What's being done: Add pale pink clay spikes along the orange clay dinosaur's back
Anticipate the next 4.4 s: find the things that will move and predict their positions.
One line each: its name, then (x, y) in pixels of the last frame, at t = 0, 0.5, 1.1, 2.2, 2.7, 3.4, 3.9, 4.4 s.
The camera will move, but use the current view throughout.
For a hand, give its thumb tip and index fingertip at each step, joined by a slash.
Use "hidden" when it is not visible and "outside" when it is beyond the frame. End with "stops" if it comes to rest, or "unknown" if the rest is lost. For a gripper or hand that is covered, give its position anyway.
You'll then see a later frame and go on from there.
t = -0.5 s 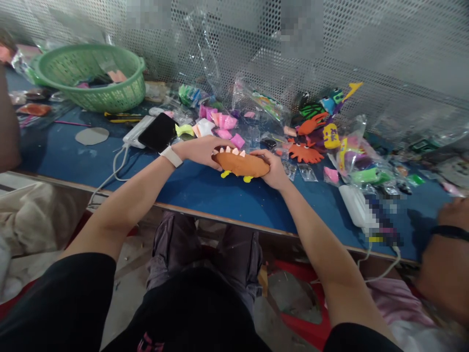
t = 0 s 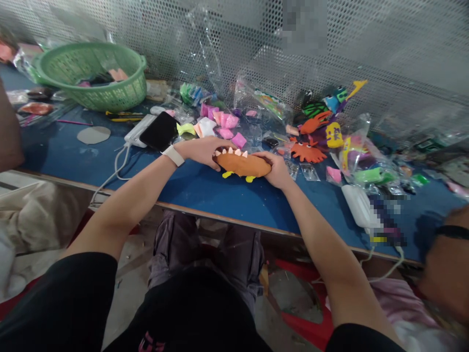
orange clay dinosaur: (243, 164) (247, 160) (249, 160) (250, 148) (248, 153) (242, 164) stops
left hand: (219, 170)/(238, 152) (223, 167)/(239, 146) (225, 169)/(239, 146) (233, 156)/(229, 154) (232, 162)/(227, 154) (221, 168)/(235, 151) (220, 171)/(239, 146) (221, 174)/(240, 148)
right hand: (252, 171)/(250, 157) (263, 160)/(260, 153) (262, 161)/(260, 153) (253, 160)/(257, 154) (254, 166)/(254, 159) (256, 184)/(251, 159) (246, 183)/(246, 153) (247, 181)/(247, 154)

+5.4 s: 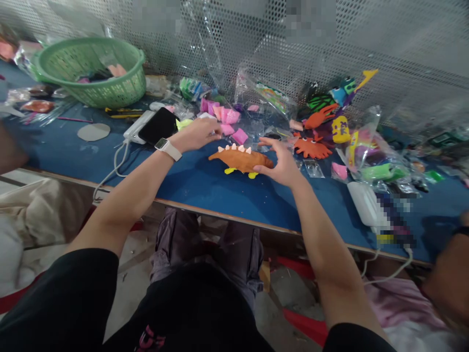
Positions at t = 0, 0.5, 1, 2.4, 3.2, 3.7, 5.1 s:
small pale pink clay piece: hidden (241, 135) (245, 143) (248, 138) (254, 140) (253, 134) (251, 148)
left hand: (220, 137)/(219, 138) (245, 141)/(242, 130) (250, 149)/(248, 131) (245, 144)/(240, 141) (241, 135)/(242, 129) (244, 139)/(247, 133) (252, 149)/(252, 148)
right hand: (251, 169)/(257, 139) (238, 144)/(235, 132) (249, 145)/(243, 140) (250, 142)/(245, 133) (250, 144)/(247, 133) (257, 141)/(248, 130) (245, 151)/(245, 138)

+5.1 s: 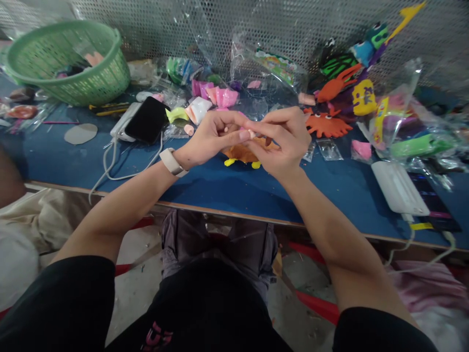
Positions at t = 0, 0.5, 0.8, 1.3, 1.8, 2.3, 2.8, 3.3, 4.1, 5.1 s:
small pale pink clay piece: (251, 134) (247, 134) (246, 137) (243, 138) (240, 135) (249, 141) (246, 141) (242, 135) (246, 136) (242, 131)
left hand: (250, 136)/(252, 134) (249, 140)/(247, 136) (250, 146)/(248, 141) (248, 146)/(244, 145) (244, 143)/(239, 136) (245, 140)/(240, 138) (236, 138)/(236, 137) (241, 134)/(234, 134) (240, 129)/(237, 129) (235, 128)/(237, 128)
right hand: (243, 139)/(243, 123) (247, 137)/(241, 126) (246, 139)/(240, 131) (244, 143)/(238, 133) (242, 144)/(238, 134) (245, 145)/(242, 139) (244, 141)/(239, 138) (244, 140)/(236, 129) stops

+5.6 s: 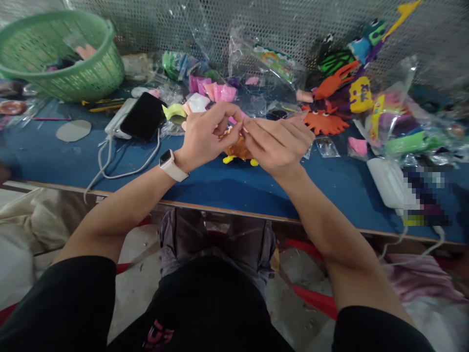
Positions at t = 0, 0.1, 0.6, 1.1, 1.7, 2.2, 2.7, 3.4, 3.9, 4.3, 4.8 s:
left hand: (241, 123)/(237, 121) (240, 123)/(236, 121) (239, 127)/(237, 124) (244, 120)/(236, 121) (245, 120)/(235, 123) (244, 121)/(236, 124) (245, 123)/(237, 120) (240, 127)/(238, 126) (246, 119)/(237, 123) (239, 112)/(229, 113) (241, 122)/(241, 119)

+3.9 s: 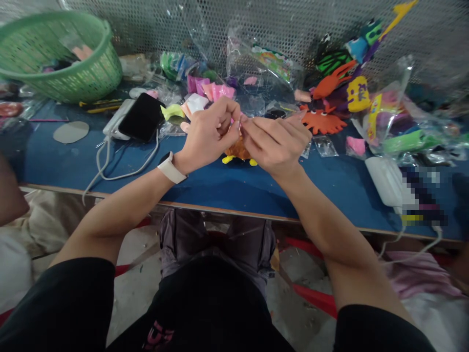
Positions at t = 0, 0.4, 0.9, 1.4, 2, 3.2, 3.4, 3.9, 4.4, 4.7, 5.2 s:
left hand: (244, 119)/(236, 123) (238, 113)/(228, 113) (240, 122)/(239, 120) (244, 123)/(239, 119) (249, 122)/(241, 119) (253, 136)/(246, 130) (250, 128)/(248, 130) (254, 134)/(248, 138) (255, 137)/(248, 134) (255, 138)/(250, 131) (252, 128)/(247, 135)
right hand: (240, 132)/(236, 118) (242, 130)/(238, 117) (240, 133)/(237, 120) (241, 133)/(237, 119) (242, 134)/(239, 118) (246, 130)/(239, 121) (248, 129)/(241, 118) stops

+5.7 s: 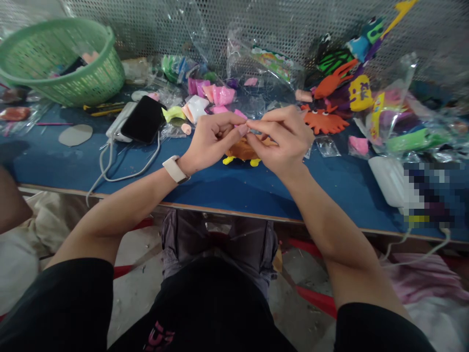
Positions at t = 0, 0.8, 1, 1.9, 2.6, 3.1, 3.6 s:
left hand: (251, 128)/(246, 136) (252, 131)/(248, 139) (255, 137)/(248, 135) (250, 130)/(249, 133) (255, 138)/(249, 134) stops

